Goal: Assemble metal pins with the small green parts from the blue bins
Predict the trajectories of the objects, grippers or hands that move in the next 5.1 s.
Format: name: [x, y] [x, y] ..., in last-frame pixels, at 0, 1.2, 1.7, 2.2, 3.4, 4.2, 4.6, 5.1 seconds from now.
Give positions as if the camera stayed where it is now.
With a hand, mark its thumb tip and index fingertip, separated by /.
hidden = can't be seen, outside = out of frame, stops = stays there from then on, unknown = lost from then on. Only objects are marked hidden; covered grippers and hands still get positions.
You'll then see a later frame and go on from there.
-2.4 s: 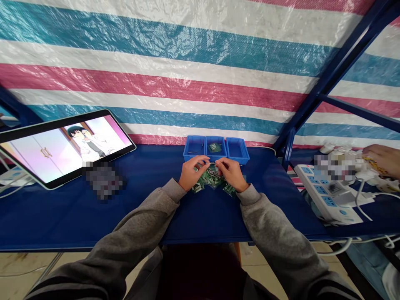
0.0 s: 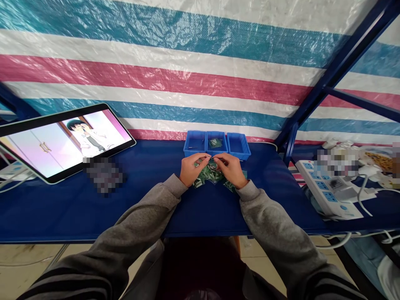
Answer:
left hand: [209, 158]/[210, 158] [206, 156]/[210, 155] [209, 159]/[211, 156] [211, 160]/[207, 168] [199, 155]/[195, 158] [199, 151]/[197, 155] [212, 158]/[209, 158] [210, 155]/[207, 152]
right hand: [214, 158]/[212, 161] [215, 159]/[212, 158] [211, 163]/[210, 165] [218, 156]/[220, 168] [215, 157]/[223, 170] [215, 158]/[219, 166] [215, 159]/[218, 163] [216, 160]/[211, 157]

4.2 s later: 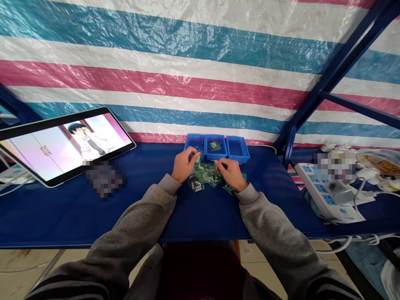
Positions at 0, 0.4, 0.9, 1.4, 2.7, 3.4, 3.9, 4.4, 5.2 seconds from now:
left hand: [199, 155]/[197, 159] [211, 161]/[209, 161] [210, 159]/[207, 156] [213, 163]/[210, 165] [209, 159]/[210, 158] [209, 160]/[208, 155] [211, 162]/[209, 154] [213, 163]/[211, 161] [211, 162]/[208, 153]
right hand: [214, 161]/[219, 170] [215, 162]/[218, 167] [216, 163]/[211, 161] [219, 160]/[216, 155] [219, 163]/[213, 155] [218, 161]/[215, 159] [221, 159]/[217, 155] [218, 161]/[215, 160] [217, 162]/[214, 155]

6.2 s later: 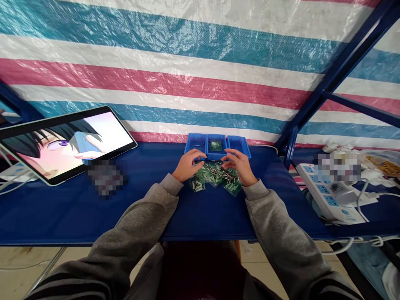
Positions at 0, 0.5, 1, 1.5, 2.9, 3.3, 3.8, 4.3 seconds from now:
thin metal pin: hidden hidden hidden hidden [206, 166] [207, 160] [211, 159] [214, 161]
left hand: [204, 160]/[206, 159] [210, 170]/[211, 171] [210, 170]/[211, 171] [210, 170]/[211, 172] [209, 167]/[207, 170] [206, 158]/[204, 161] [208, 157]/[206, 160] [210, 160]/[209, 167]
right hand: [226, 153]/[225, 151] [220, 158]/[219, 160] [219, 160]/[217, 161] [218, 160]/[217, 162] [230, 157]/[226, 151] [226, 158]/[218, 153] [216, 162]/[215, 162] [219, 158]/[219, 165]

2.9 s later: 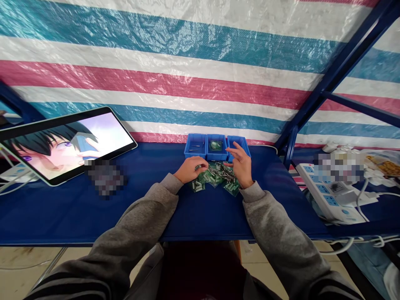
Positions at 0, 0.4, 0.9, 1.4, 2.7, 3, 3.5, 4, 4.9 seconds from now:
thin metal pin: [206, 166] [207, 160] [211, 160] [214, 162] [214, 161] [214, 161] [213, 161] [211, 162] [196, 146]
left hand: [209, 167]/[207, 170] [206, 158]/[204, 161] [208, 157]/[206, 160] [210, 160]/[209, 167] [211, 162]/[210, 162] [212, 162]/[211, 164] [210, 161]/[209, 164] [210, 161]/[206, 171] [197, 145]/[195, 145]
right hand: [230, 157]/[226, 151] [225, 158]/[218, 153] [216, 162]/[215, 162] [218, 158]/[219, 165] [218, 159]/[217, 163] [216, 160]/[216, 166] [216, 161]/[215, 168] [213, 164]/[212, 166] [219, 159]/[218, 168]

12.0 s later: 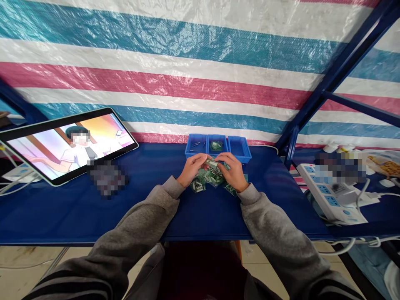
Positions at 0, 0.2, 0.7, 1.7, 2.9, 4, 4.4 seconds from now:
small green part in clear bag: [212, 162] [214, 164] [211, 165] [210, 163] [216, 145] stops
left hand: [208, 157]/[211, 160] [214, 163]/[212, 162] [212, 160]/[208, 158] [210, 158]/[207, 159] [212, 170]/[212, 170] [212, 163]/[211, 166] [211, 163]/[210, 162]
right hand: [218, 162]/[215, 162] [217, 162]/[216, 161] [217, 164]/[213, 163] [216, 166]/[212, 162] [218, 174]/[223, 176] [218, 162]/[219, 164] [219, 161]/[220, 165]

